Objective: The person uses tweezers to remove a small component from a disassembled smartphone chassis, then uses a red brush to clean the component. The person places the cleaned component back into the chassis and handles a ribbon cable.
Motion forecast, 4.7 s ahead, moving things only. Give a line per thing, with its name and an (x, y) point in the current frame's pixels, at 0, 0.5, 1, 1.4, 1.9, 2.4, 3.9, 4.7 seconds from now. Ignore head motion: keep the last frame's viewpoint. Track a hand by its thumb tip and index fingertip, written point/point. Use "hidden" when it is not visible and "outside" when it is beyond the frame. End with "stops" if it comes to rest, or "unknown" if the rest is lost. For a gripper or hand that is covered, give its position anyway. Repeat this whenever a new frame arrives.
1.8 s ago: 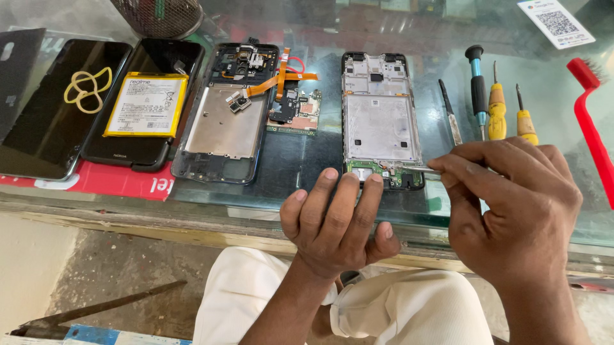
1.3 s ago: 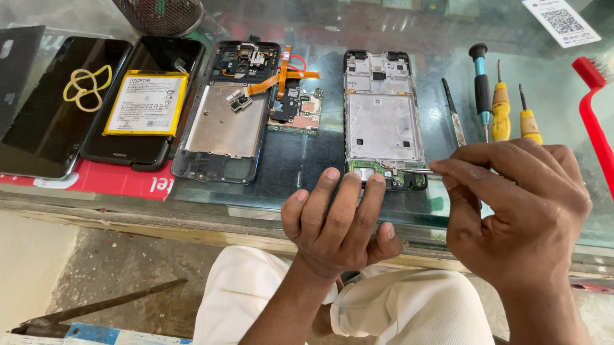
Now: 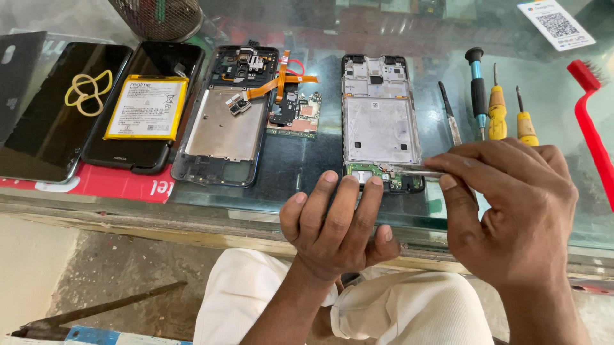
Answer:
metal tweezers: (439, 174) (563, 146) (561, 262) (561, 313) (501, 298) (467, 256) (459, 252) (436, 255)
left hand: (385, 227)/(375, 178) (383, 229)/(376, 182) (384, 235)/(374, 185) (384, 237)/(376, 187) (383, 233)/(372, 182) (382, 235)/(372, 185) (383, 237)/(372, 187) (387, 240)/(372, 187)
right hand: (448, 176)/(439, 166) (547, 164)/(542, 157) (578, 243)/(579, 238) (532, 272)/(535, 267) (485, 303)/(493, 285) (435, 235)/(459, 217) (420, 239)/(433, 234) (409, 223)/(431, 228)

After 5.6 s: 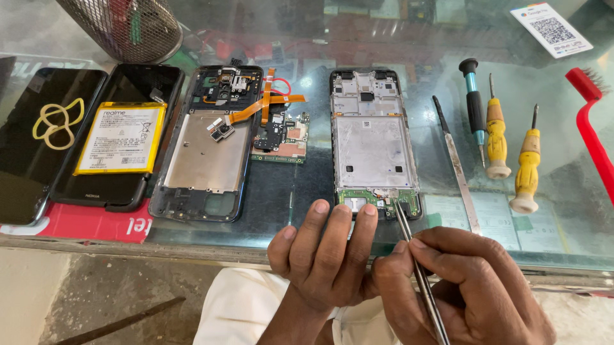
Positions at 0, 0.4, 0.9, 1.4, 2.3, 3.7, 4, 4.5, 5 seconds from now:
metal tweezers: (423, 280) (422, 280) (426, 280) (428, 280) (427, 279) (512, 246) (529, 200) (547, 271) (491, 289)
left hand: (387, 269)/(371, 206) (386, 271)/(370, 206) (385, 268)/(371, 207) (387, 266)/(370, 205) (383, 265)/(367, 206) (382, 258)/(370, 204) (381, 257)/(369, 203) (380, 254)/(366, 200) (378, 252)/(365, 198)
right hand: (391, 253)/(413, 259) (395, 256)/(392, 261) (397, 246)/(423, 256) (395, 246)/(421, 256) (396, 245)/(423, 255) (468, 221)/(493, 215) (508, 206)/(534, 186) (542, 273)/(558, 255) (510, 308)/(516, 283)

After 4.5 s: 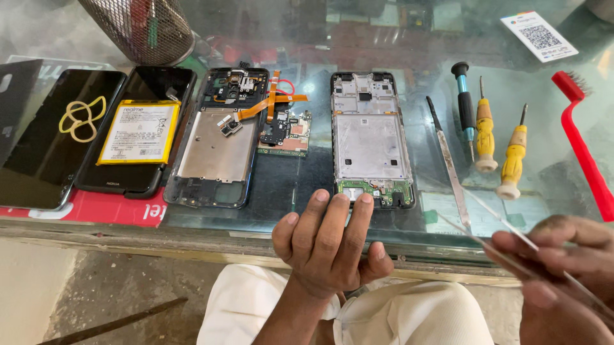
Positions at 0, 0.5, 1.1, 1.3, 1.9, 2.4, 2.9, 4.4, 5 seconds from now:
metal tweezers: (537, 264) (488, 287) (475, 258) (469, 246) (447, 197) (439, 199) (439, 199) (452, 197) (435, 201)
right hand: (533, 266)/(548, 248) (507, 306)/(512, 281) (513, 320)/(503, 286) (506, 324)/(488, 289) (455, 211)/(435, 176) (455, 213)/(434, 185) (450, 207)/(433, 184) (454, 201)/(447, 174) (450, 208)/(430, 184)

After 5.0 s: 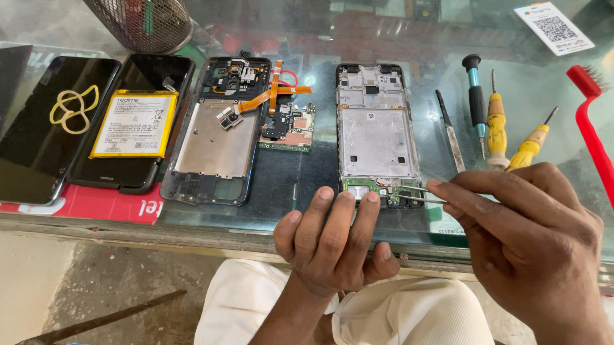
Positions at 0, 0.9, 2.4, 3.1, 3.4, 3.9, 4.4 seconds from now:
metal tweezers: (441, 198) (437, 198) (438, 202) (437, 201) (436, 198) (464, 197) (456, 200)
right hand: (456, 206)/(437, 181) (454, 203)/(435, 186) (448, 203)/(435, 184) (460, 200)/(434, 181) (455, 199)/(433, 182) (454, 205)/(452, 175) (463, 198)/(464, 184)

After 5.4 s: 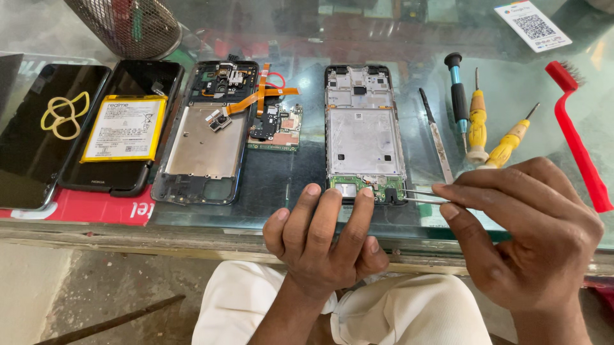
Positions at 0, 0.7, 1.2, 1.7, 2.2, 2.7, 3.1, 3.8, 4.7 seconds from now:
metal tweezers: (448, 198) (461, 197) (457, 191) (459, 189) (455, 188) (455, 188) (461, 185) (435, 166) (440, 149)
small black speaker module: (265, 123) (265, 123) (265, 123) (267, 116) (268, 113) (257, 86) (282, 125) (323, 177) (323, 158)
left hand: (372, 239)/(365, 191) (360, 234)/(349, 205) (254, 246)/(246, 234) (257, 135)/(248, 127) (269, 138)/(253, 133) (232, 60)/(223, 66) (238, 103)/(248, 101) (305, 135)/(307, 127) (327, 160)/(313, 129)
right hand: (448, 200)/(447, 181) (448, 199)/(451, 170) (441, 189)/(447, 163) (437, 187)/(439, 162) (432, 187)/(435, 164) (430, 191)/(431, 167) (439, 185)/(444, 158) (441, 184)/(439, 164) (508, 167)/(509, 147)

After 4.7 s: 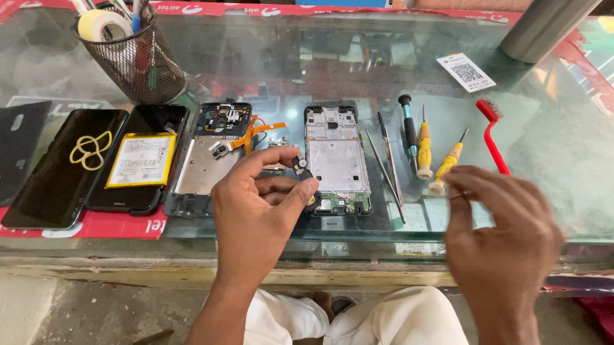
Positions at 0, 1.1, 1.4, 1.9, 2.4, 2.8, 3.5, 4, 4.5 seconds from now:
small black speaker module: (306, 182) (331, 237) (350, 232) (362, 219) (357, 220) (362, 211) (344, 216) (353, 210) (342, 214)
red brush: (491, 144) (389, 268) (377, 276) (369, 261) (392, 251) (375, 241) (361, 234) (371, 228) (355, 238)
left hand: (309, 183)/(297, 158) (330, 250)/(321, 224) (335, 255)/(336, 219) (338, 242)/(343, 208) (341, 235)/(347, 202) (337, 230)/(344, 197) (326, 228)/(330, 201) (335, 225)/(339, 194) (324, 230)/(326, 200)
right hand: (453, 184)/(451, 169) (407, 332)/(406, 286) (396, 320)/(399, 286) (401, 304)/(407, 273) (410, 300)/(415, 265) (398, 281)/(404, 245) (371, 253)/(368, 224) (368, 246)/(363, 220) (362, 255)/(358, 231)

